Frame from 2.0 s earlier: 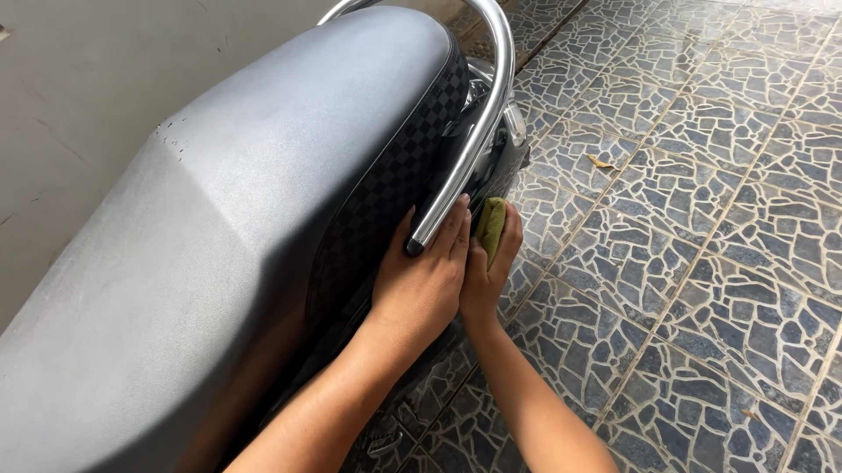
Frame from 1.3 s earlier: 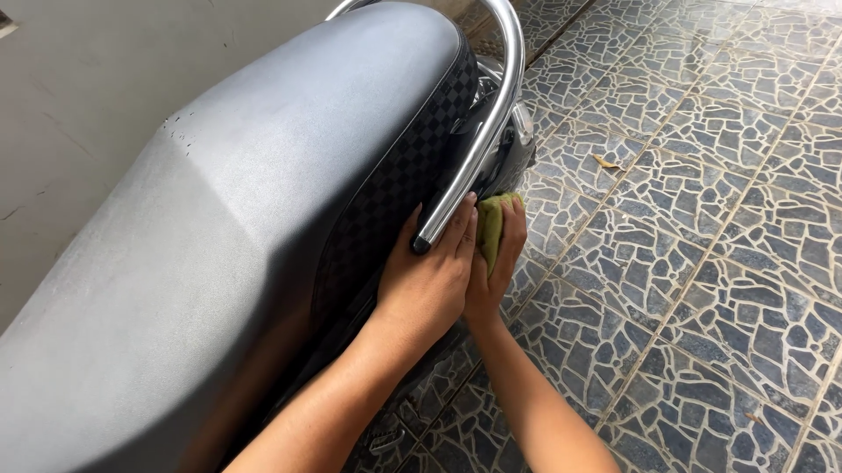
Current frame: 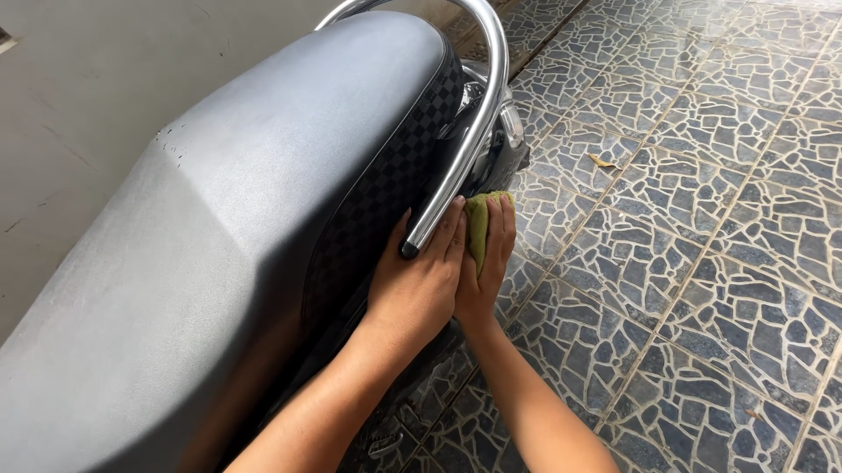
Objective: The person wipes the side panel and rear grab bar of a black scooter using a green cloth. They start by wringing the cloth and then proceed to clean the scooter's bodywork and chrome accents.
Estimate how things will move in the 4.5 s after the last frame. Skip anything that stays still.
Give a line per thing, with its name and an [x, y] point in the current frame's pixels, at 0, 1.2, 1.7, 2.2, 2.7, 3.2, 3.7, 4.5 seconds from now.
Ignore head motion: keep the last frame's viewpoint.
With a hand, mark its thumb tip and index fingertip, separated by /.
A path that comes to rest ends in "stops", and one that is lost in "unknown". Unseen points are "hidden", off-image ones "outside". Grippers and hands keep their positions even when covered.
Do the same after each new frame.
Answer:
green cloth: [482, 223] [483, 223] [480, 222] [481, 222] [480, 219] [479, 220] [475, 206] [460, 207]
left hand: [450, 265]/[467, 212] [447, 267]/[464, 213] [447, 268]/[466, 213] [449, 267]/[467, 213] [446, 270]/[465, 214] [446, 270]/[464, 217] [429, 293]/[441, 232] [430, 277]/[425, 221]
right hand: [472, 245]/[492, 201] [470, 242]/[501, 198] [467, 242]/[497, 195] [468, 244]/[492, 197] [469, 245]/[492, 195] [479, 240]/[487, 194] [462, 233]/[478, 187] [450, 235]/[454, 212]

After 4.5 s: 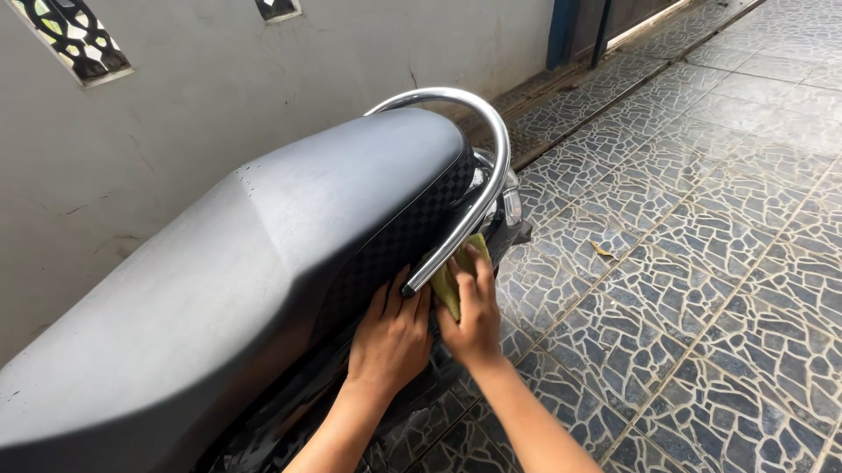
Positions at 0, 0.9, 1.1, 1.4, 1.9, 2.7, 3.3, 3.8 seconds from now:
green cloth: [459, 271] [458, 275] [449, 269] [442, 291] [440, 319] [443, 317] [435, 333] [428, 343]
left hand: [424, 323]/[428, 277] [413, 336]/[424, 289] [391, 349]/[407, 300] [392, 346]/[404, 304] [394, 346]/[407, 304] [400, 341]/[420, 310] [404, 345]/[422, 310] [396, 342]/[417, 306]
right hand: [448, 292]/[454, 274] [448, 300]/[449, 276] [445, 294]/[445, 266] [426, 323]/[436, 285] [413, 336]/[453, 302] [421, 330]/[462, 298] [412, 354]/[451, 315] [407, 370]/[440, 324]

